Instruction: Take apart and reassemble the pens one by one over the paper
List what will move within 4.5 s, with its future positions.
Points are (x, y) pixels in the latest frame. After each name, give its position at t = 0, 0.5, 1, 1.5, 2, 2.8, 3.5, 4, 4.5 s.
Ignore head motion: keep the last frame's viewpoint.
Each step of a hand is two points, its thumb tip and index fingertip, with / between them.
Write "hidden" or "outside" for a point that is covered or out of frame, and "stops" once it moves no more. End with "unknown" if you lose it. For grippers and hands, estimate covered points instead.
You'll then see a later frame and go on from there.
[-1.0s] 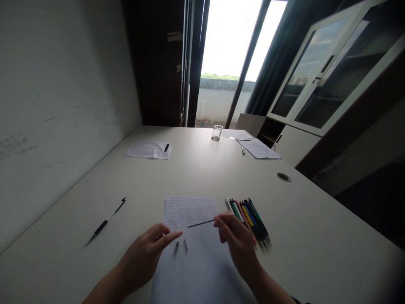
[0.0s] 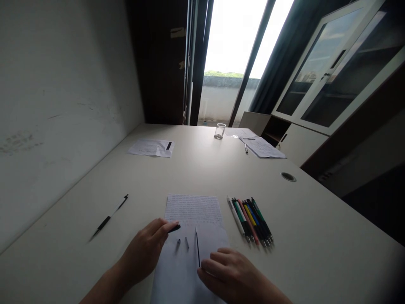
black pen barrel: (172, 229) (178, 239) (188, 251) (180, 249) (180, 246) (182, 238) (181, 236) (180, 231) (177, 228)
short black pen end cap: hidden (186, 237) (194, 250) (194, 249) (194, 249) (199, 241) (201, 238) (198, 232) (196, 227)
left hand: (166, 234)/(179, 225) (172, 241)/(181, 237) (181, 258)/(189, 250) (179, 252)/(182, 245) (180, 249)/(179, 242) (176, 238)/(176, 235) (174, 236)/(174, 233) (173, 232)/(172, 230) (169, 229)/(169, 227)
right hand: (203, 272)/(206, 282) (207, 261)/(201, 259) (204, 251)/(197, 250) (205, 253)/(199, 251) (202, 254)/(197, 248) (207, 244)/(204, 244) (212, 243)/(209, 243) (212, 233)/(213, 238) (210, 237)/(210, 239)

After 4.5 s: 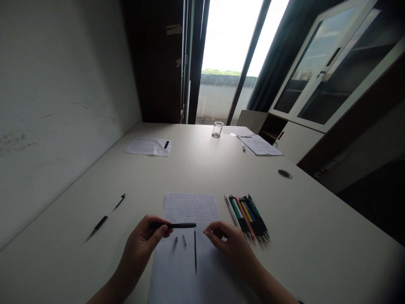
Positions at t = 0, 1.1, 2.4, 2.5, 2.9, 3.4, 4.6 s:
black pen barrel: (173, 225) (173, 225) (173, 226) (174, 225) (174, 227) (180, 232) (177, 223)
short black pen end cap: (192, 225) (191, 225) (191, 226) (192, 226) (193, 228) (199, 231) (216, 237)
small white pen plunger: (207, 231) (198, 237) (203, 241) (204, 241) (205, 240) hidden (205, 247)
left hand: (166, 227)/(166, 225) (168, 226)/(166, 224) (167, 228)/(167, 225) (166, 228)/(167, 225) (170, 230)/(169, 226) (174, 236)/(173, 233) (169, 228)/(168, 227)
right hand: (207, 234)/(207, 235) (203, 244)/(200, 239) (208, 244)/(204, 242) (209, 245)/(204, 242) (209, 244)/(203, 242) (205, 239)/(204, 226) (221, 242)/(216, 237)

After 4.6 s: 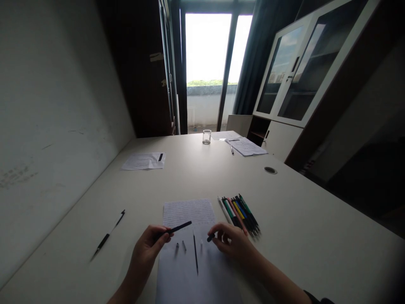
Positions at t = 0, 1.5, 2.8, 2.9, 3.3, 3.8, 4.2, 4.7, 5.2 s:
black pen barrel: (175, 229) (184, 243) (222, 221) (227, 225) (219, 237) stops
left hand: (168, 234)/(166, 234) (175, 247)/(173, 245) (162, 233)/(166, 227) (161, 238)/(167, 224) (161, 244)/(168, 229) stops
right hand: (215, 241)/(210, 237) (209, 247)/(205, 234) (236, 229)/(235, 224) (238, 235)/(235, 229) (235, 260)/(226, 258) (230, 268)/(224, 264) (231, 268)/(222, 261) stops

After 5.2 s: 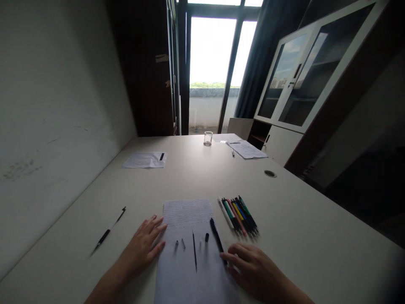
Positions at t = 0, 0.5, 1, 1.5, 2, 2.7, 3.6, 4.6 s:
black pen barrel: (217, 237) (217, 236) (218, 238) (220, 237) (222, 227) (189, 258) (181, 240) (182, 243)
left hand: (162, 242)/(168, 226) (162, 241)/(167, 226) (163, 242)/(168, 226) (162, 241)/(168, 226) (163, 241)/(168, 226) (181, 266)/(187, 252) (172, 245)/(177, 237) (174, 248)/(180, 241)
right hand: (232, 267)/(220, 258) (227, 260)/(225, 265) (228, 258)/(219, 250) (229, 255)/(221, 248) (231, 246)/(229, 241) (209, 260)/(208, 265) (215, 238)/(212, 233) (213, 244)/(211, 240)

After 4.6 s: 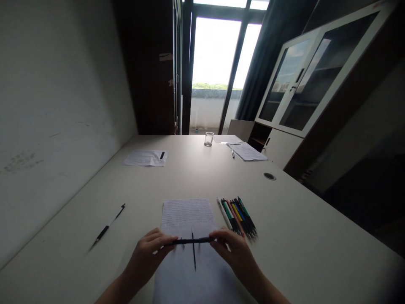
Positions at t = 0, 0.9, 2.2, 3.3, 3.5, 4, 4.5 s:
black pen barrel: (182, 241) (177, 238) (179, 242) (181, 245) (179, 242) (179, 241) (175, 236)
short black pen end cap: (204, 240) (195, 236) (197, 241) (198, 237) (195, 232) (196, 232) (189, 225)
left hand: (174, 246)/(179, 239) (171, 243)/(177, 236) (173, 246)/(179, 239) (176, 251)/(179, 248) (176, 249)/(178, 248) (175, 248)/(177, 247) (171, 245)/(173, 245)
right hand: (212, 244)/(210, 240) (201, 242)/(198, 236) (204, 243)/(202, 235) (209, 244)/(211, 229) (204, 252)/(202, 233) (202, 256)/(201, 230) (200, 253)/(192, 253)

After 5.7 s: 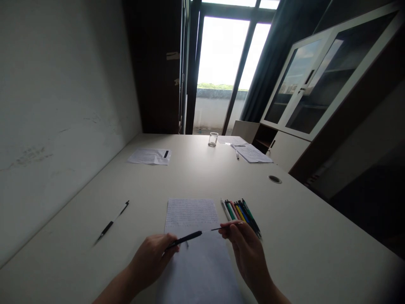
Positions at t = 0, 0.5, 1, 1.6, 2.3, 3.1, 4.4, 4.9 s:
black pen barrel: (182, 240) (184, 242) (185, 243) (188, 248) (179, 233) (177, 232) (180, 235) (181, 235)
thin ink refill: (225, 226) (223, 229) (213, 235) (208, 244) (199, 222) (196, 219) (200, 224) hidden
small metal pen spring: (187, 244) (187, 244) (187, 244) (187, 244) (187, 244) (184, 238) (200, 221) (198, 223)
right hand: (232, 227)/(227, 227) (230, 229)/(225, 228) (224, 234)/(220, 228) (210, 243)/(211, 246) (205, 247)/(197, 244) (190, 246)/(184, 238) (205, 222)/(204, 222) (202, 227)/(201, 224)

